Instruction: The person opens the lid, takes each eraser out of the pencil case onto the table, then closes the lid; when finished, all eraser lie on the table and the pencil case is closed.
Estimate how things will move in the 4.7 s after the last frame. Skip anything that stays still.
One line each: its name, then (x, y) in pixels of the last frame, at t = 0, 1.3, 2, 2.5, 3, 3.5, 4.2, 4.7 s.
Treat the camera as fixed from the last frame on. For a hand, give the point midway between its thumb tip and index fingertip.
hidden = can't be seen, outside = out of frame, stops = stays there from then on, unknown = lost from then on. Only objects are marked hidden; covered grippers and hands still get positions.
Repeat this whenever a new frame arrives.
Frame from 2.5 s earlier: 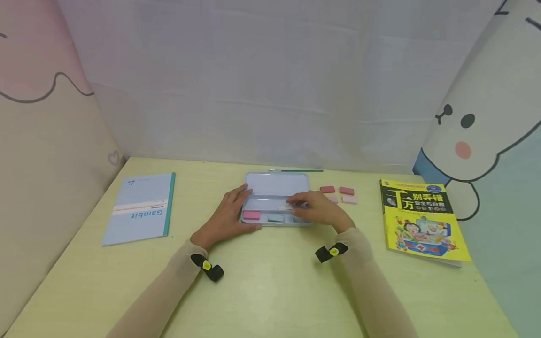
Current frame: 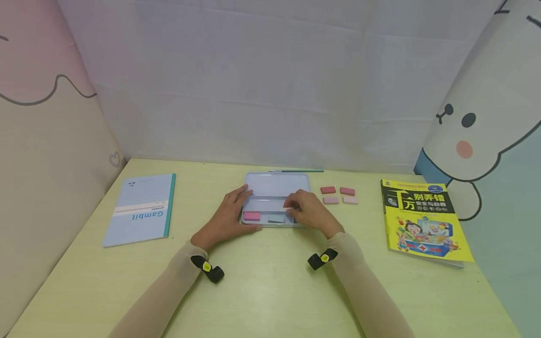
white eraser: (288, 209) (307, 207) (330, 208) (334, 210) stops
right hand: (286, 210) (309, 206) (329, 208) (333, 209) (334, 203) (320, 199) (298, 208) (282, 217)

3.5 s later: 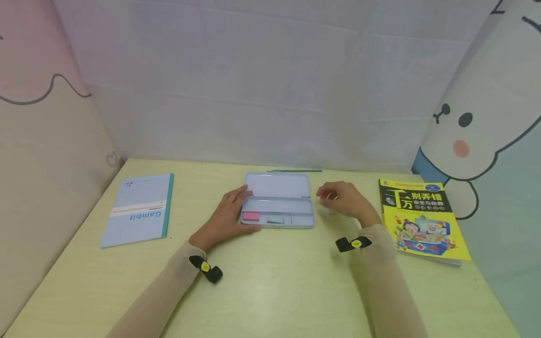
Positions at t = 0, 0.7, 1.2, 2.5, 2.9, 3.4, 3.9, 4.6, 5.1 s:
light blue eraser: (275, 219) (275, 219) (275, 219) (274, 219) (289, 214) (308, 208) (332, 205) (348, 209) (349, 208)
right hand: (318, 199) (297, 207) (281, 217) (278, 219) (290, 214) (313, 207) (333, 206) (350, 210) (351, 203)

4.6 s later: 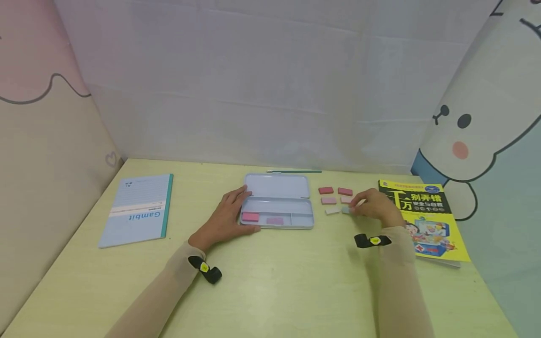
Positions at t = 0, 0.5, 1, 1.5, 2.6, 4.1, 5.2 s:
purple eraser: (275, 221) (275, 221) (275, 221) (275, 221) (275, 221) (279, 216) (313, 214)
right hand: (350, 210) (350, 204) (328, 196) (305, 207) (281, 216) (278, 209) (311, 211)

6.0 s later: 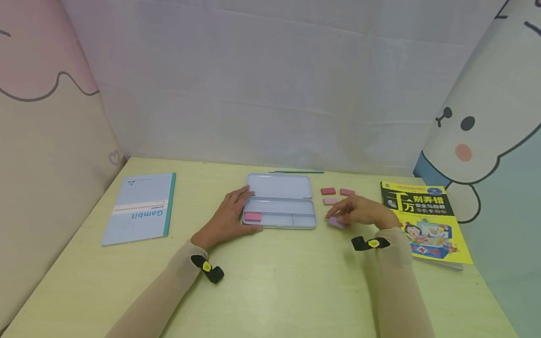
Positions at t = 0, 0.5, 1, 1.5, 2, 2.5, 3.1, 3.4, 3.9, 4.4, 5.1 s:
right hand: (331, 220) (333, 220) (336, 213) (329, 199) (313, 198) (290, 208) (273, 217) (265, 221) (260, 222) (257, 213) (254, 210)

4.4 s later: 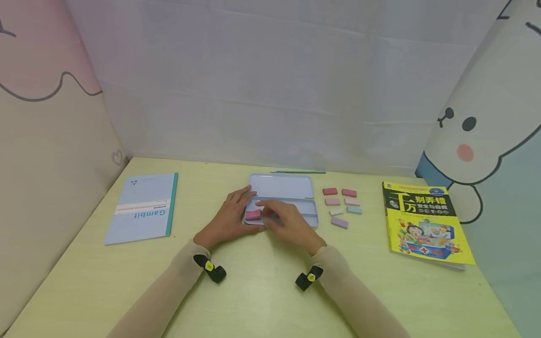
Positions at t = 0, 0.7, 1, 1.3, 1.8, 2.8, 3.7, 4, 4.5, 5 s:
bright pink eraser: (253, 215) (252, 215) (253, 214) (256, 214) (271, 211) (311, 214) (349, 217) (356, 220) stops
right hand: (259, 213) (256, 210) (254, 213) (258, 212) (273, 212) (313, 216) (352, 219) (359, 220) (361, 224) (361, 224)

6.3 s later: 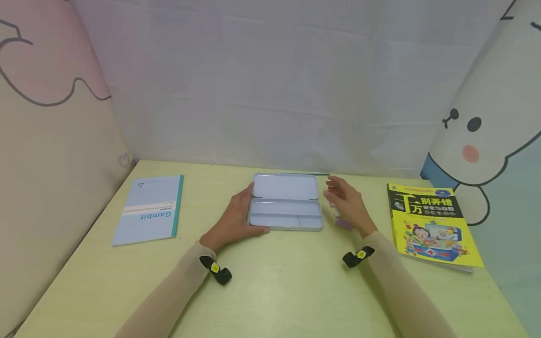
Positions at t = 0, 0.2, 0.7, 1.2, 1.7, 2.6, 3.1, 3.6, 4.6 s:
right hand: (326, 184) (318, 180) (314, 175) (318, 170) (323, 170) (324, 179) (319, 187) (315, 197) (313, 209)

